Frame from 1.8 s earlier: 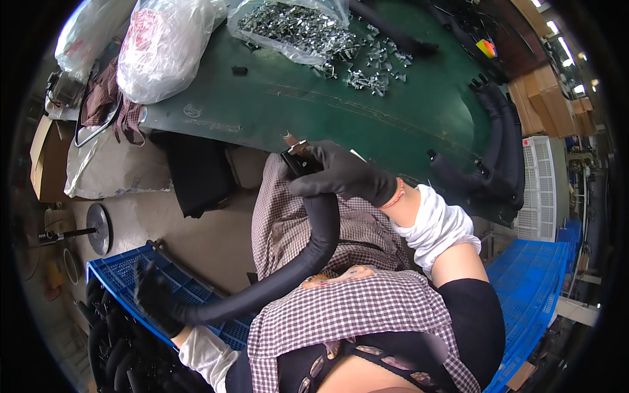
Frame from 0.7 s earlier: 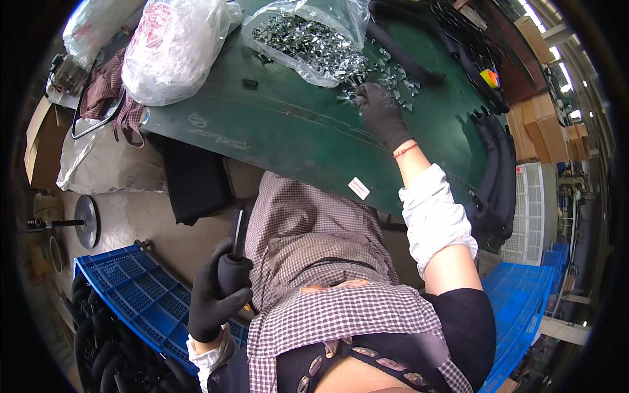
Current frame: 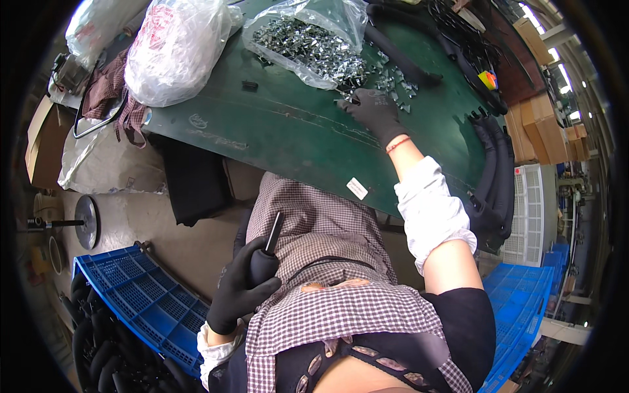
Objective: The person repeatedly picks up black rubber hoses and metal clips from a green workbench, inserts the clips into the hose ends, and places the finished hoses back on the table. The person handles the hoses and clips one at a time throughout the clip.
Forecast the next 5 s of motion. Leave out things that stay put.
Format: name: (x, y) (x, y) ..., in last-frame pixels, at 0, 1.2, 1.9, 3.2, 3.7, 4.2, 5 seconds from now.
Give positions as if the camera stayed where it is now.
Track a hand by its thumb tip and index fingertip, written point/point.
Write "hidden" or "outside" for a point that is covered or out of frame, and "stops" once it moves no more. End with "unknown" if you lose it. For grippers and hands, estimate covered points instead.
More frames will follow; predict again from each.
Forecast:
black curved padded hose: (243, 238) (239, 243) (235, 242) (241, 251) (241, 249) (240, 254) (244, 268)
flat metal tool with notched tip: (354, 100) (388, 116) (295, 241) (297, 255) (292, 259) (295, 257) (300, 239)
small silver metal clip: hidden (368, 113) (277, 255) (281, 261) (283, 262) (286, 264) hidden
left hand: (274, 285)/(263, 240) (279, 277)/(260, 234) (286, 266)/(271, 246) (297, 282)/(295, 269) (293, 283)/(294, 270) (292, 276)/(293, 263) (296, 289)/(290, 274)
right hand: (347, 101)/(358, 102) (365, 101)/(367, 109) (284, 259)/(279, 255) (292, 289)/(285, 263) (291, 292)/(279, 256) (294, 288)/(288, 263) (309, 272)/(313, 264)

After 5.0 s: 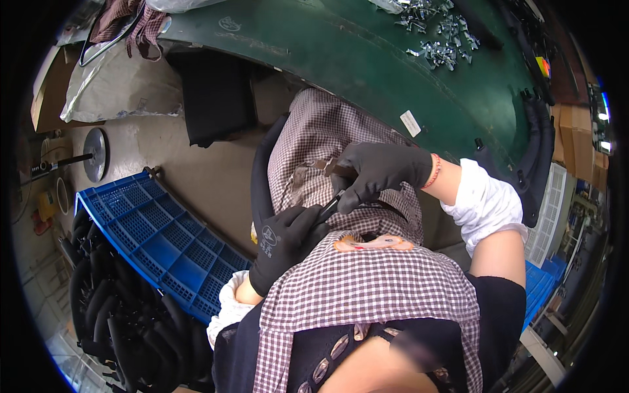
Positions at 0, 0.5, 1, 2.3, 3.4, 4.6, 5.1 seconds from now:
black curved padded hose: (261, 196) (262, 196) (261, 194) (487, 111) (534, 118) stops
black curved padded hose: (470, 17) (470, 17) (470, 17) (470, 17) outside outside (279, 201)
flat metal tool with notched tip: (339, 169) (331, 175) (391, 154) (439, 155) (515, 66) (556, 94) (430, 185)
left hand: (324, 229)/(319, 210) (321, 227)/(316, 207) (318, 224)/(312, 205) (144, 157)/(118, 123) (380, 108)/(384, 96) (396, 109)/(410, 57) (264, 221)/(235, 187)
right hand: (345, 211)/(349, 201) (334, 201)/(332, 192) (374, 174)/(370, 168) (359, 198)/(366, 152) (494, 54)/(498, 41) (506, 68)/(530, 34) (364, 223)/(364, 199)

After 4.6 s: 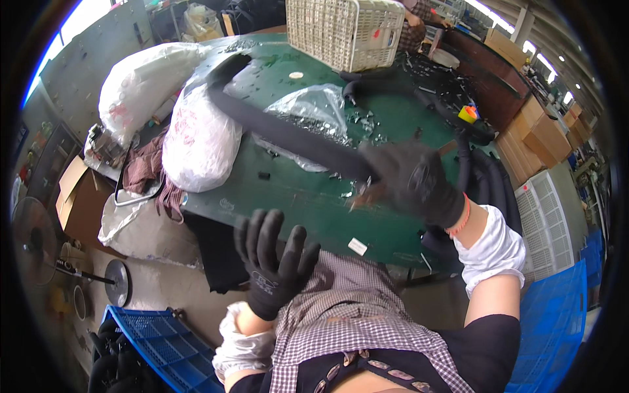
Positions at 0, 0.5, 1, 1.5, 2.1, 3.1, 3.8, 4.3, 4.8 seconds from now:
black curved padded hose: (290, 138) (263, 299) (267, 321) (266, 300) (263, 301) (264, 299) (267, 310) stops
flat metal tool with notched tip: (408, 172) (318, 275) (320, 256) (308, 270) (310, 296) (311, 293) (317, 286) (318, 298) (327, 282)
small silver metal clip: hidden (271, 300) (302, 239) (292, 282) (297, 296) (300, 296) hidden hidden hidden
left hand: (311, 246)/(299, 223) (265, 322)/(244, 299) (280, 334)/(262, 317) (297, 321)/(282, 291) (306, 311)/(299, 298) (308, 312)/(300, 300) (318, 324)/(310, 310) stops
right hand: (364, 189)/(370, 152) (293, 297)/(287, 286) (312, 244)/(301, 257) (294, 279)/(297, 290) (294, 302)/(316, 310) (299, 308)/(309, 309) (316, 306)/(321, 307) (317, 311)/(328, 313) (327, 299)/(328, 290)

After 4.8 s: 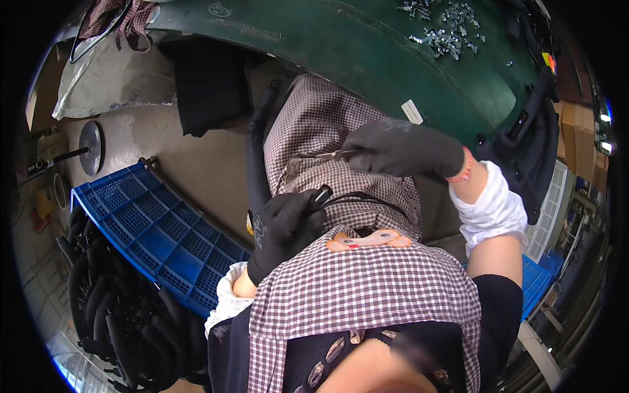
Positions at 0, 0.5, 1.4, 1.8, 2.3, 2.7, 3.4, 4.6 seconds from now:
black curved padded hose: (257, 182) (258, 181) (233, 198) (235, 226) (317, 245) (293, 236) (253, 203) (265, 203)
flat metal tool with notched tip: (356, 151) (398, 147) (393, 114) (366, 74) (425, 111) (396, 149) (433, 146) (392, 161)
left hand: (323, 217)/(317, 194) (327, 219)/(321, 196) (202, 261)/(192, 234) (111, 311)/(115, 300) (173, 223)/(167, 197) (283, 209)/(255, 163) (346, 232)/(325, 173) (353, 229)/(345, 187)
right hand: (351, 179)/(351, 162) (376, 172)/(376, 167) (386, 140)/(381, 108) (348, 87)/(336, 50) (411, 128)/(394, 109) (368, 181)/(363, 133) (535, 111)/(489, 160) (421, 110)/(411, 167)

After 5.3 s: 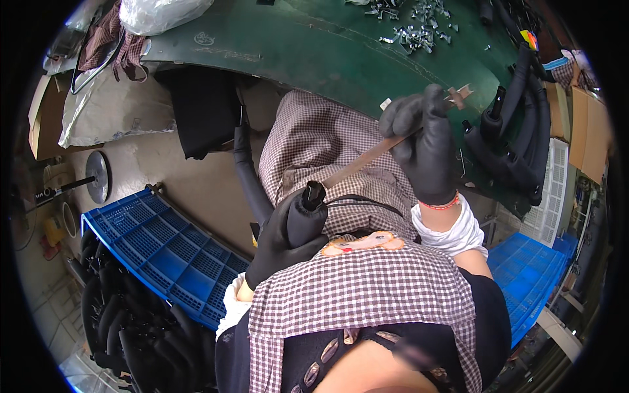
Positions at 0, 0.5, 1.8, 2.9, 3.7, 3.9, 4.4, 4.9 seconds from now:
black curved padded hose: (255, 196) (257, 198) (253, 198) (246, 181) (242, 194) (245, 197) (252, 201) (253, 209)
flat metal tool with notched tip: (395, 140) (357, 165) (408, 136) (394, 46) (330, 170) (329, 171) (360, 161) (348, 178)
small silver metal clip: hidden hidden hidden hidden (306, 190) (315, 188) (321, 197) (326, 205)
left hand: (324, 243)/(301, 192) (318, 251)/(305, 202) (327, 238)/(304, 183) (295, 205)/(279, 161) (309, 198)/(300, 180) (314, 205)/(308, 182) (329, 235)/(312, 191) (335, 233)/(323, 195)
right hand: (441, 87)/(405, 123) (393, 109)/(369, 145) (450, 92)/(420, 128) (389, 43)/(394, 42) (307, 192)/(314, 188) (307, 209)/(322, 196) (333, 194)/(329, 186) (339, 210)/(327, 195)

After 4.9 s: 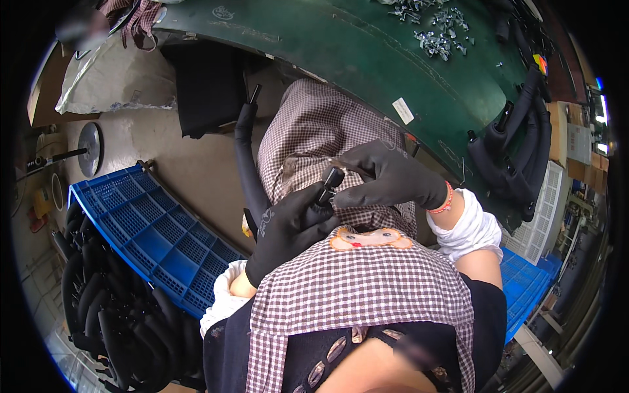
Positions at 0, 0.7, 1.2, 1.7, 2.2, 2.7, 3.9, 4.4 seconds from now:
black curved padded hose: (254, 192) (253, 191) (255, 187) (255, 188) (254, 188) (253, 188) (253, 177) (280, 239)
flat metal tool with notched tip: (356, 170) (346, 170) (340, 168) (394, 160) (392, 136) (394, 138) (443, 96) (328, 160)
left hand: (336, 226)/(327, 186) (337, 226)/(332, 191) (337, 228)/(333, 196) (336, 225)/(323, 187) (336, 226)/(330, 187) (336, 229)/(331, 189) (322, 224)/(309, 186) (218, 304)/(175, 201)
right hand: (343, 202)/(332, 185) (336, 204)/(332, 198) (331, 200)/(326, 194) (383, 172)/(374, 160) (371, 167)/(368, 164) (376, 169)/(371, 166) (410, 108)/(406, 92) (317, 175)/(313, 169)

